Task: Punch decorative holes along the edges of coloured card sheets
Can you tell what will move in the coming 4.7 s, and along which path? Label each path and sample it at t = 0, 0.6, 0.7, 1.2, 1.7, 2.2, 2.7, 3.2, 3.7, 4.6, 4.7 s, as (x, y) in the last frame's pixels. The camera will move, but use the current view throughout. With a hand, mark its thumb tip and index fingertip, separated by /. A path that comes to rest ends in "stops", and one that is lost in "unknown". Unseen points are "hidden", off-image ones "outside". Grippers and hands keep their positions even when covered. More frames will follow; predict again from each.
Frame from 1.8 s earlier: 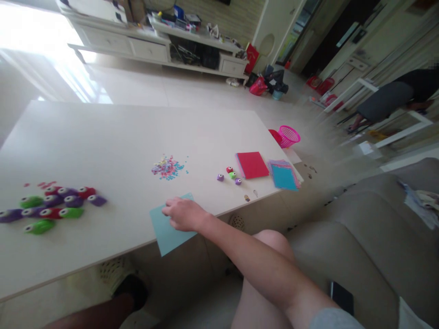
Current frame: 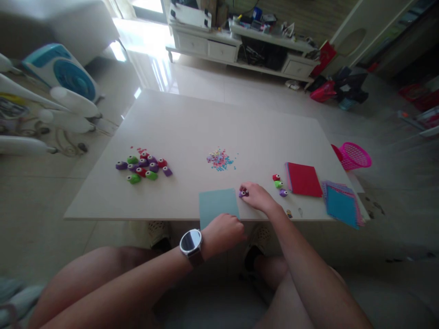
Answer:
light blue card sheet: (218, 207) (219, 211) (220, 212) (220, 216) stops
purple craft punch: (244, 194) (241, 195) (242, 194) (241, 193) (241, 194) (241, 195) (238, 196) (237, 198) (236, 198) stops
left hand: (243, 240)/(237, 238) (227, 225)/(231, 218) (223, 215)/(227, 207) (214, 204)/(218, 194) (211, 201)/(217, 196) (212, 200)/(218, 195) (213, 202)/(219, 195) (217, 208)/(220, 203) (221, 213)/(220, 202) stops
right hand: (246, 196)/(240, 194) (243, 197)/(239, 196) (242, 197)/(239, 195) (242, 196)/(238, 195) (241, 196)/(238, 196) (241, 196)/(239, 197) (240, 199)/(238, 198) (239, 200)/(236, 200) (238, 200)/(235, 200) (233, 199)/(232, 199) (233, 199)/(233, 199)

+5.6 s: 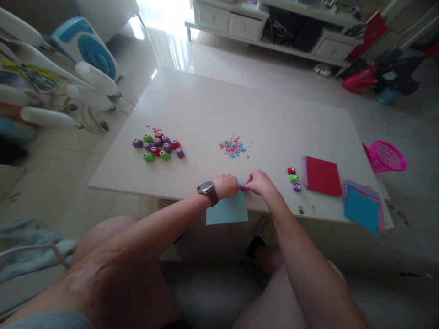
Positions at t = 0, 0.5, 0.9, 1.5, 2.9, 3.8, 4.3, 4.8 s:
purple craft punch: (243, 187) (251, 186) (258, 182) (255, 185) hidden (185, 155) stops
left hand: (246, 185)/(233, 186) (235, 197)/(231, 186) (234, 198)/(231, 185) (234, 198)/(232, 185) (213, 170)/(216, 165) (213, 169)/(213, 167) (232, 196)/(230, 191) (226, 195)/(224, 189)
right hand: (241, 188)/(247, 186) (252, 187)/(252, 182) (258, 184)/(254, 183) (255, 186)/(248, 176) (240, 182)/(237, 176) (245, 184)/(243, 181) (253, 184)/(253, 181) (269, 179)/(273, 170)

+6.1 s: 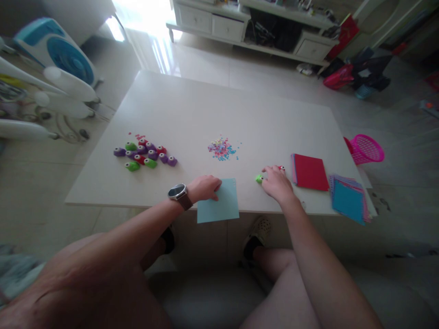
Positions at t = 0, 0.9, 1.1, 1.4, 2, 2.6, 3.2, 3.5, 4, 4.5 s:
green craft punch: (259, 179) (254, 183) (247, 186) (242, 185) (238, 188) (235, 192) (233, 191) (233, 189) (234, 190) (237, 189)
left hand: (217, 199)/(215, 192) (218, 191)/(221, 179) (217, 193)/(220, 182) (217, 194)/(219, 184) (217, 194)/(219, 184) (217, 193)/(221, 190) (221, 198)/(222, 191) (232, 191)/(223, 191) (234, 189)/(225, 188) (230, 191)/(224, 188)
right hand: (266, 178)/(262, 173) (259, 185)/(250, 179) (250, 188)/(244, 186) (245, 188)/(243, 187) (240, 192)/(240, 189) (235, 191)/(235, 192) (234, 190)/(234, 190) (233, 191)/(235, 188) (230, 191)/(237, 190) (239, 188)/(243, 187)

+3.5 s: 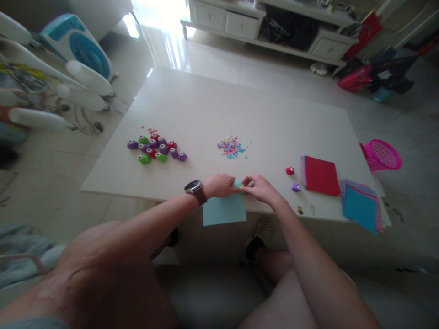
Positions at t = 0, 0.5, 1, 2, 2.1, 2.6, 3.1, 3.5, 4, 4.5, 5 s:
green craft punch: (241, 188) (241, 188) (245, 188) (252, 184) (252, 185) (250, 182) (234, 175) (192, 166) (187, 162) (183, 158) (183, 158)
red craft punch: (290, 171) (290, 171) (290, 171) (290, 171) (290, 171) (290, 171) (290, 171) (290, 171) (290, 171) (275, 174) (251, 186)
left hand: (240, 190)/(230, 189) (242, 188)/(232, 187) (237, 190)/(231, 187) (232, 200)/(232, 186) (232, 200)/(231, 186) (238, 193)/(237, 183) (234, 179)/(233, 171) (188, 168)/(191, 166) (197, 161)/(201, 159) (230, 191)/(231, 183) (223, 192)/(225, 178)
right hand: (240, 189)/(242, 187) (237, 190)/(245, 189) (246, 187)/(251, 187) (252, 188)/(242, 177) (252, 186)/(244, 171) (256, 186)/(250, 182) (243, 182)/(240, 174) (243, 183)/(239, 179) (257, 177)/(256, 172) (274, 178)/(273, 175) (254, 190)/(248, 188)

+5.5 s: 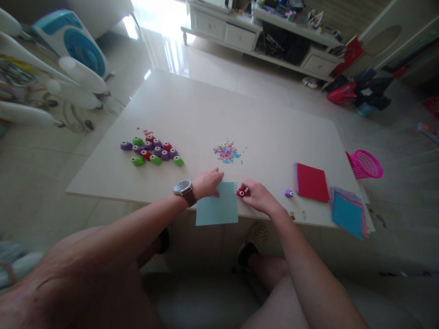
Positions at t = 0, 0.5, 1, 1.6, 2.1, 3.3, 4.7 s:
left hand: (218, 197)/(219, 184) (218, 197)/(219, 184) (219, 197)/(219, 184) (219, 197)/(220, 183) (224, 200)/(225, 193) (240, 197)/(224, 195) (224, 201)/(225, 193)
right hand: (245, 196)/(241, 195) (244, 196)/(241, 195) (245, 197)/(241, 196) (245, 198)/(239, 197) (241, 200)/(237, 198) (234, 197)/(239, 196) (244, 199)/(244, 192)

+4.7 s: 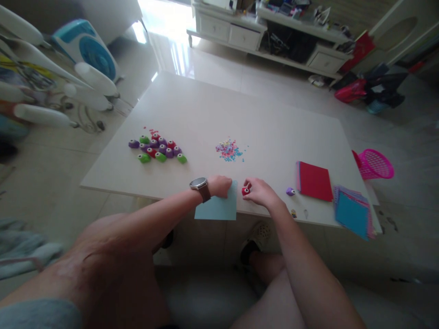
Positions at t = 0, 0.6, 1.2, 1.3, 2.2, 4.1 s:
red craft punch: (246, 189) (249, 190) (250, 191) (250, 191) hidden (188, 165)
left hand: (225, 197)/(227, 190) (226, 198)/(227, 189) (226, 198)/(227, 190) (226, 198)/(227, 190) (202, 168)/(208, 166) unknown
right hand: (245, 197)/(245, 189) (251, 194)/(244, 190) (249, 192)/(245, 183) (251, 194)/(246, 187) (241, 188)/(238, 181) (235, 189)/(234, 190)

